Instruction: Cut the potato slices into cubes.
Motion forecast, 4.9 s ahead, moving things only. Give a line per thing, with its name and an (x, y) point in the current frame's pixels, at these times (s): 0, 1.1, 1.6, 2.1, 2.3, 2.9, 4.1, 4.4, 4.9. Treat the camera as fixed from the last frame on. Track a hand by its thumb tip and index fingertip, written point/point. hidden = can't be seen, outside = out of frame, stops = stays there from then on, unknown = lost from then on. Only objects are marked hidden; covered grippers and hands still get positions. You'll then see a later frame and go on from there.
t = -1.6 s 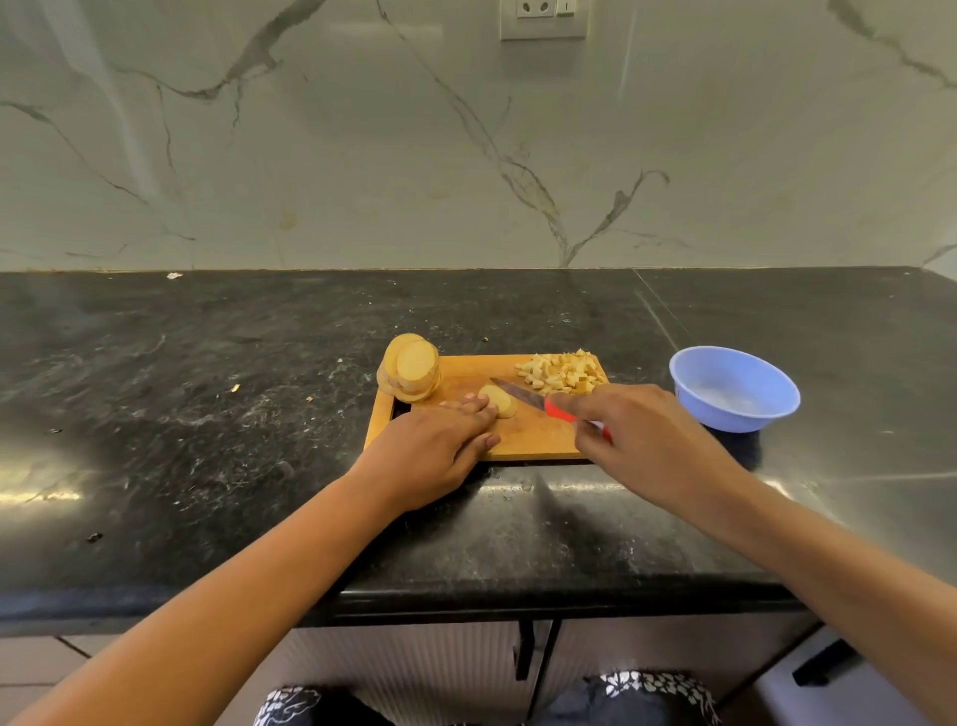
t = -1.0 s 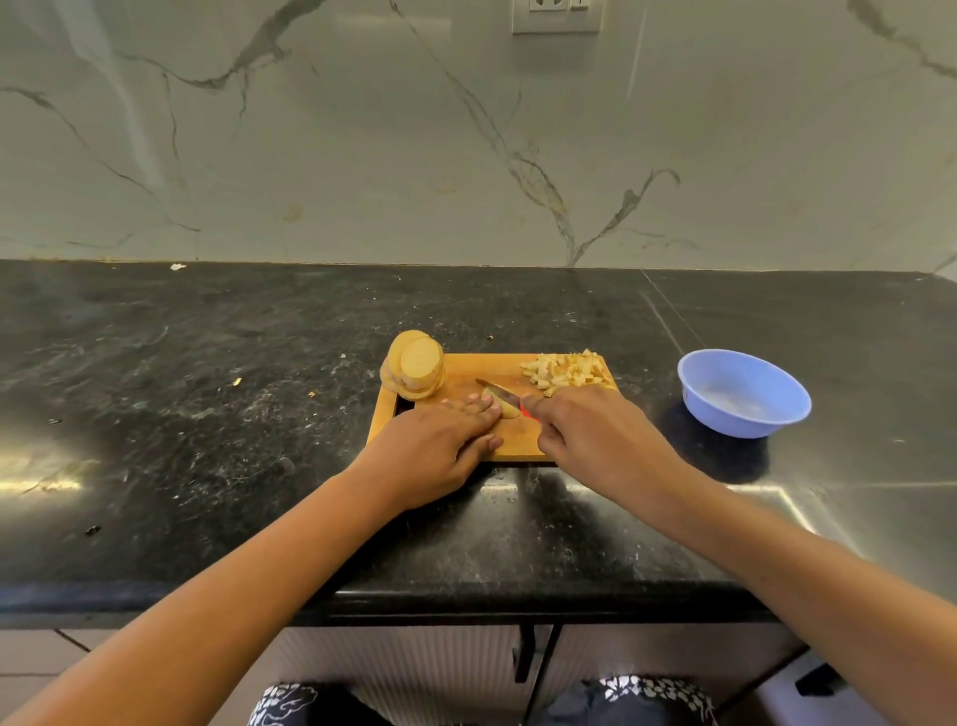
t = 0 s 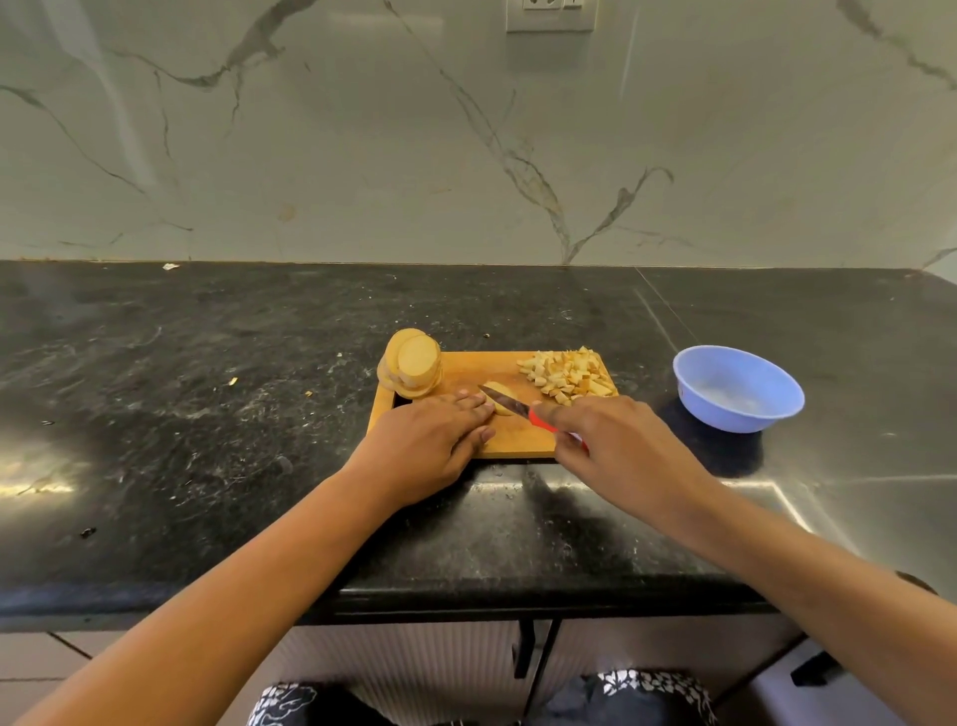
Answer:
red-handled knife: (531, 415) (609, 429) (607, 413) (576, 408) (564, 422) (538, 412) (521, 404) (539, 426) (542, 418)
small potato slices: (498, 398) (498, 397) (508, 398) (517, 397) (514, 397) (513, 397) (505, 398) stops
left hand: (491, 427)/(499, 395) (491, 402)/(526, 385) (514, 398)/(517, 379) (518, 404)/(515, 376) (518, 421)/(515, 384) (524, 431)/(515, 385) (513, 427)/(510, 384) (507, 421)/(508, 386) (498, 430)/(505, 391)
right hand: (549, 419)/(516, 382) (641, 429)/(594, 403) (640, 421)/(596, 390) (599, 425)/(569, 383) (582, 433)/(553, 391) (548, 436)/(532, 380) (534, 428)/(517, 384) (548, 450)/(536, 387) (555, 427)/(536, 380)

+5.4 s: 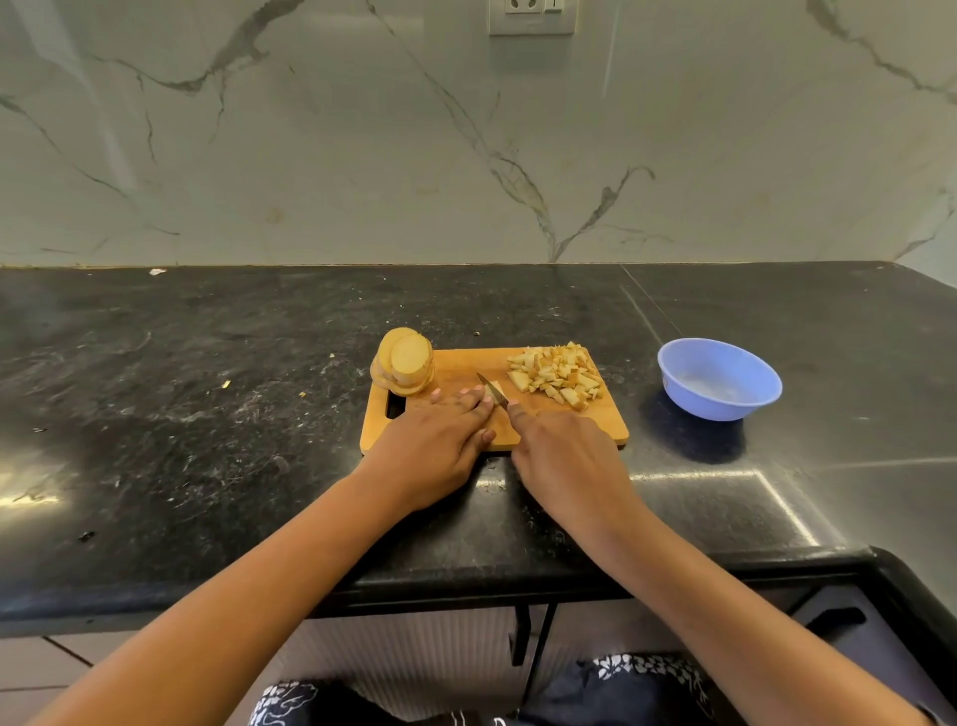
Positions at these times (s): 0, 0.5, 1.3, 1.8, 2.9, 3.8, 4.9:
red-handled knife: (502, 401) (526, 407) (513, 426) (559, 375) (560, 369) (559, 397) (630, 376)
small potato slices: (493, 394) (488, 396) (489, 393) (512, 381) hidden hidden hidden
left hand: (493, 425)/(495, 388) (487, 423)/(492, 391) (488, 422)/(490, 386) (516, 414)/(508, 373) (504, 395)/(501, 358) (490, 385)/(500, 346) (545, 360)/(547, 322)
right hand: (515, 419)/(504, 372) (537, 427)/(530, 371) (528, 444)/(506, 383) (595, 435)/(564, 367) (581, 397)/(560, 351) (594, 447)/(570, 401) (664, 404)/(644, 372)

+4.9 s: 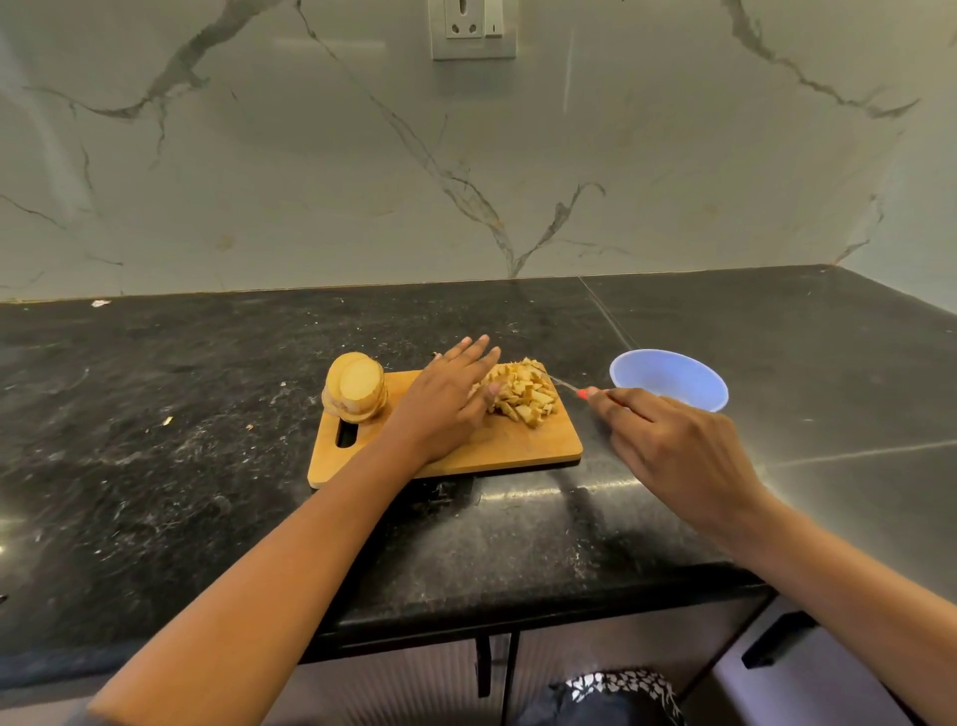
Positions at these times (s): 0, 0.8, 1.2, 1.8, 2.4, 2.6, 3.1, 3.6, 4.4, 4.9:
red-handled knife: (579, 392) (541, 404) (563, 397) (564, 394) (583, 396) (584, 402) (533, 433) (539, 441) (486, 409) (488, 409)
left hand: (497, 380)/(498, 340) (478, 415)/(478, 381) (465, 415)/(458, 377) (456, 397)/(456, 368) (503, 391)/(517, 357) (495, 379)/(504, 334) (407, 394)/(424, 352) (348, 392)/(335, 340) (372, 409)/(371, 344) (367, 405)/(372, 356)
right hand: (614, 418)/(592, 388) (571, 422)/(544, 393) (592, 411)/(571, 383) (591, 408)/(570, 378) (619, 435)/(593, 399) (627, 426)/(595, 396) (573, 460)/(538, 426) (584, 463)/(548, 428) (519, 431)/(496, 398) (522, 432)/(496, 399)

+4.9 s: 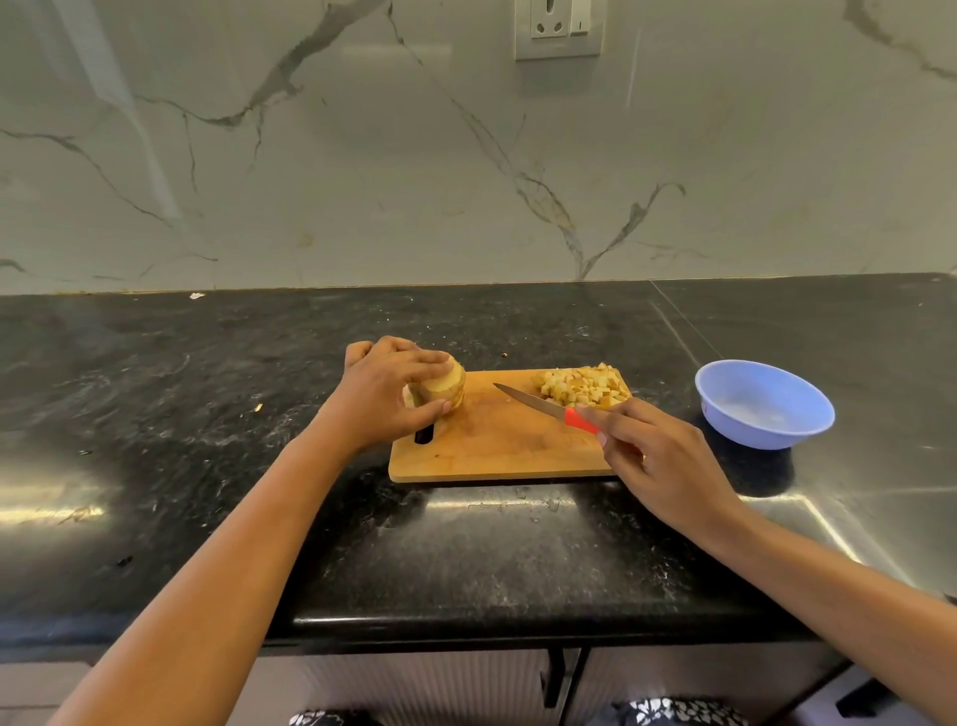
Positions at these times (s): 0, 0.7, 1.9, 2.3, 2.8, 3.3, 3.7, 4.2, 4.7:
red-handled knife: (567, 415) (568, 414) (576, 413) (564, 422) (558, 415) (583, 444) (630, 450) (561, 413) (547, 414)
round potato slices: (440, 374) (438, 356) (519, 423) (525, 419) stops
left hand: (448, 404)/(449, 355) (430, 370)/(431, 347) (525, 440)/(519, 412) (522, 446)/(531, 413) (523, 456)/(529, 422) stops
right hand: (602, 440)/(576, 405) (604, 444)/(579, 409) (605, 432)/(579, 394) (587, 432)/(558, 397) (579, 417)/(547, 397) (602, 450)/(563, 419) (659, 448)/(607, 419) (580, 408)/(544, 382) (567, 412)/(539, 403)

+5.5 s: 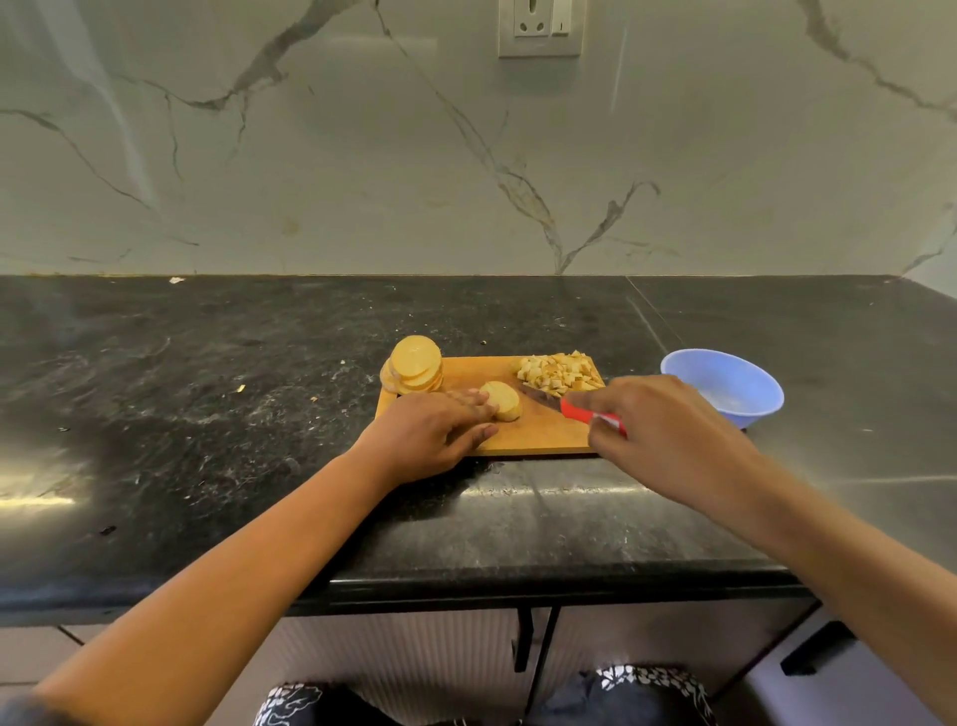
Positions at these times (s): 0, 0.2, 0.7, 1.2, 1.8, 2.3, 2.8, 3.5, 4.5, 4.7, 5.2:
red-handled knife: (561, 404) (529, 397) (521, 412) (564, 418) (514, 413) (549, 454) (607, 411) (578, 414) (550, 411) (546, 415) (521, 405)
left hand: (492, 430)/(495, 411) (492, 430)/(496, 411) (491, 430)/(497, 407) (486, 430)/(489, 408) (485, 432)/(493, 405) (482, 429)/(493, 405) (486, 414)/(533, 389) (517, 408)/(495, 386) (515, 418)/(510, 375) (521, 429)/(505, 377) (523, 435)/(507, 378)
right hand: (587, 402)/(546, 376) (549, 394)/(516, 370) (540, 420)/(520, 415) (583, 422)/(547, 383) (528, 416)/(506, 404) (563, 468)/(532, 416) (635, 422)/(594, 388) (603, 426)/(568, 390) (568, 425)/(540, 387) (562, 429)/(536, 390) (535, 424)/(516, 376)

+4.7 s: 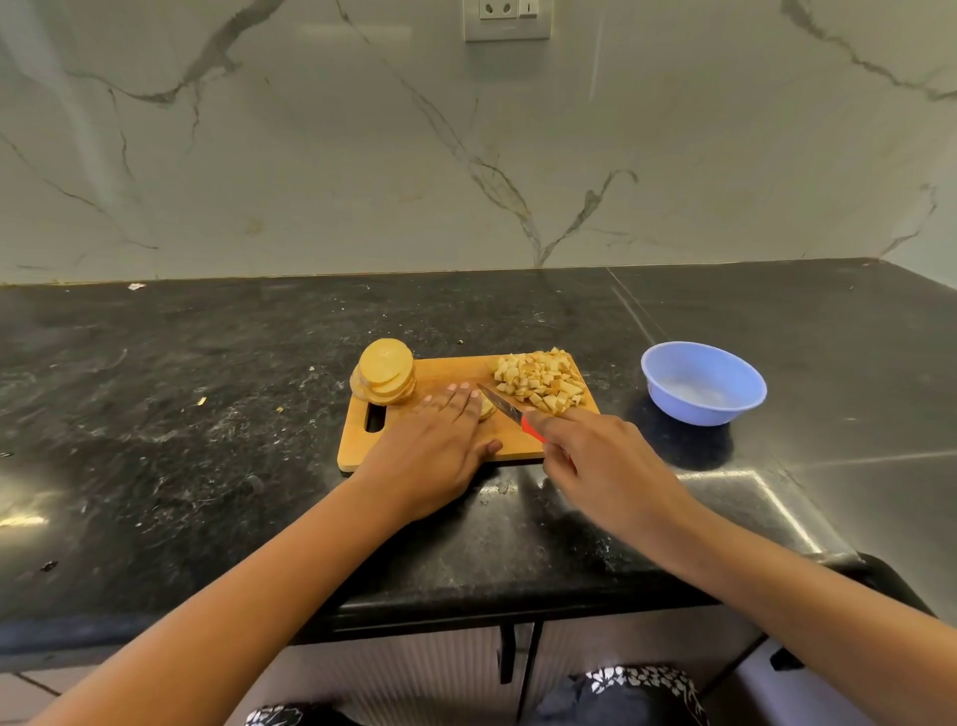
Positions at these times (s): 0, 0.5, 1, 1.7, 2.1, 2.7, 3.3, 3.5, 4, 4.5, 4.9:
red-handled knife: (522, 419) (496, 409) (510, 422) (524, 412) (504, 417) (506, 431) (510, 417) (497, 423) (479, 417) (492, 416) (496, 418)
round potato slices: (484, 406) (482, 406) (486, 403) (473, 406) (474, 408) (475, 407) (467, 409) stops
left hand: (497, 434)/(480, 379) (499, 440)/(482, 380) (489, 405)/(486, 369) (469, 414)/(471, 385) (486, 440)/(470, 389) (478, 433)/(471, 387) (471, 437)/(465, 392) (471, 438)/(463, 391) (469, 435)/(466, 392) (469, 438)/(465, 393) (471, 452)/(467, 400)
right hand: (538, 434)/(510, 393) (511, 429)/(490, 379) (522, 451)/(504, 393) (539, 430)/(514, 386) (516, 429)/(493, 383) (516, 454)/(500, 394) (526, 428)/(505, 379) (511, 438)/(489, 390) (491, 439)/(477, 385) (504, 436)/(491, 379) (509, 431)/(488, 382)

